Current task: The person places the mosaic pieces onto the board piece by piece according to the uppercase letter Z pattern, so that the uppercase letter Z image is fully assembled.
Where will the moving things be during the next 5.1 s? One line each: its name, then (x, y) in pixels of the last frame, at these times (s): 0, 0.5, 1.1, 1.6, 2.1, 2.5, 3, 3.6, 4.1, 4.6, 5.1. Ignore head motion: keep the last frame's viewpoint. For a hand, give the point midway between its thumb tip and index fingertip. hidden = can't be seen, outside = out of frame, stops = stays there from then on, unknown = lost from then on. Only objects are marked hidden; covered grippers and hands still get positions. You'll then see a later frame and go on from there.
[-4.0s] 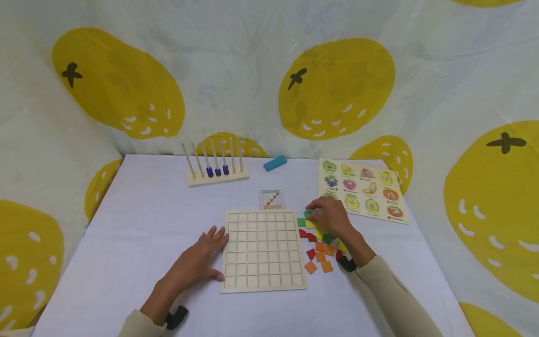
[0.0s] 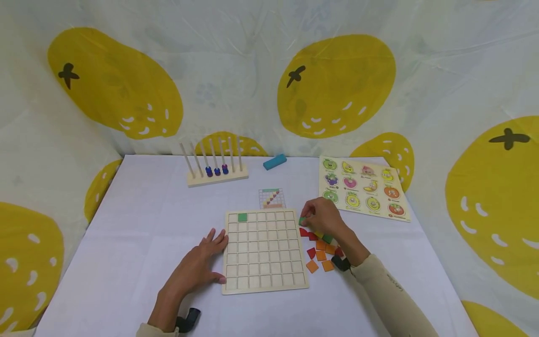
green square tile: (302, 221) (287, 213) (257, 215) (251, 217) stops
green square tile: (326, 219) (326, 219) (326, 219) (326, 219) (326, 219) (326, 219) (325, 219) (325, 219) (324, 219) (303, 210) (272, 211)
right hand: (307, 221) (293, 213) (263, 214) (256, 216) (260, 215) (279, 211) (311, 213) (332, 219) (331, 217) (312, 209) (280, 210)

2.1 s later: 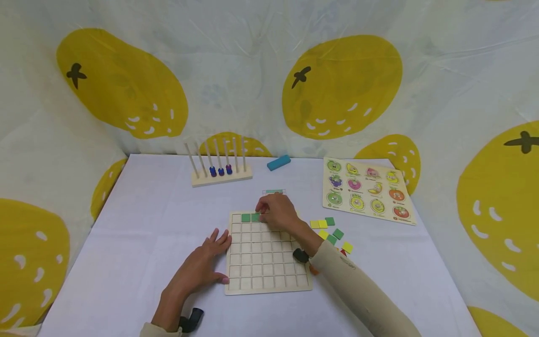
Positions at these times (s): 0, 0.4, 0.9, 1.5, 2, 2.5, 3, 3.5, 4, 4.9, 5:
green square tile: (329, 221) (329, 221) (329, 221) (329, 221) (328, 220) (307, 211) (276, 212) (264, 216) stops
right hand: (263, 216) (283, 212) (315, 214) (336, 221) (335, 219) (316, 211) (283, 211) (271, 215) (274, 216) (329, 222) (335, 224)

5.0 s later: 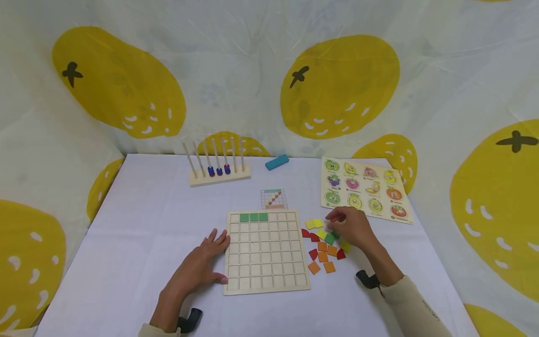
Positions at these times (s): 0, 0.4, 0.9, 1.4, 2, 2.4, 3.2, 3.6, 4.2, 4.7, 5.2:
green square tile: (335, 235) (336, 232) (334, 233) (316, 223) (285, 215) (273, 215) stops
right hand: (333, 224) (343, 234) (340, 233) (323, 222) (292, 214) (280, 214) (280, 215) (296, 216) (334, 233) (336, 244) (334, 239)

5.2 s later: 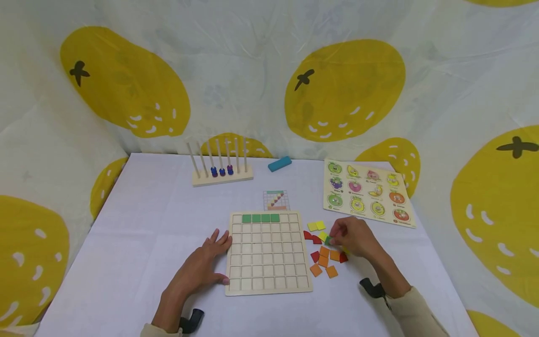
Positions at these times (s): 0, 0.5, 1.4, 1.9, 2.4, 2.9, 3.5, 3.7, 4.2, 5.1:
green square tile: (328, 241) (304, 224) (283, 217) stops
red quarter-circle tile: (307, 235) (307, 235) (307, 235) (307, 235) (307, 235) (307, 235) (308, 232) (308, 228) (294, 225) (285, 227)
right hand: (336, 241) (312, 225) (288, 216) (289, 216) (294, 219) (313, 235) (313, 236) (313, 231) (300, 225) (290, 227)

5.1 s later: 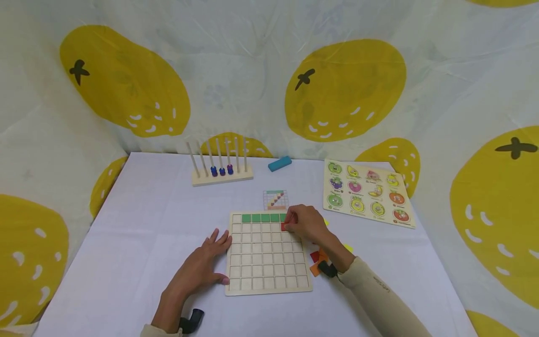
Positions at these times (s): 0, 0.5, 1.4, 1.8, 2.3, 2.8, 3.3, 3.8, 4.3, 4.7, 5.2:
yellow square tile: hidden hidden (313, 224) (312, 224) (312, 227) (311, 228) (295, 223) (276, 223) stops
right hand: (290, 227) (292, 226) (321, 224) (315, 226) (316, 226) (315, 229) (299, 221) (280, 222) (278, 227) (286, 225) (311, 227)

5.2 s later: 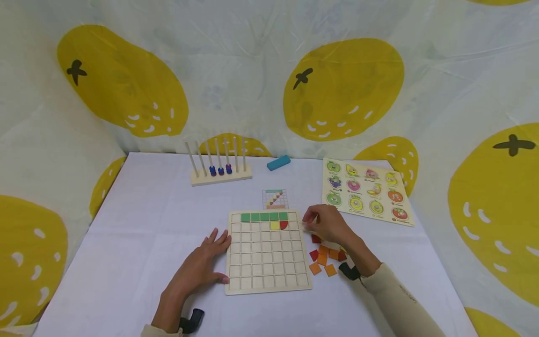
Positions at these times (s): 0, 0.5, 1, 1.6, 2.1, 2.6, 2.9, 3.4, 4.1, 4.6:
red quarter-circle tile: (316, 239) (315, 238) (314, 237) (289, 231) (276, 233) stops
yellow square tile: (323, 221) (323, 221) (323, 221) (323, 221) (323, 221) (323, 221) (323, 221) (323, 221) (321, 222) (308, 223)
right hand: (310, 226) (318, 240) (316, 238) (295, 232) (283, 234) (281, 235) (288, 231) (321, 220) (325, 224) (313, 222)

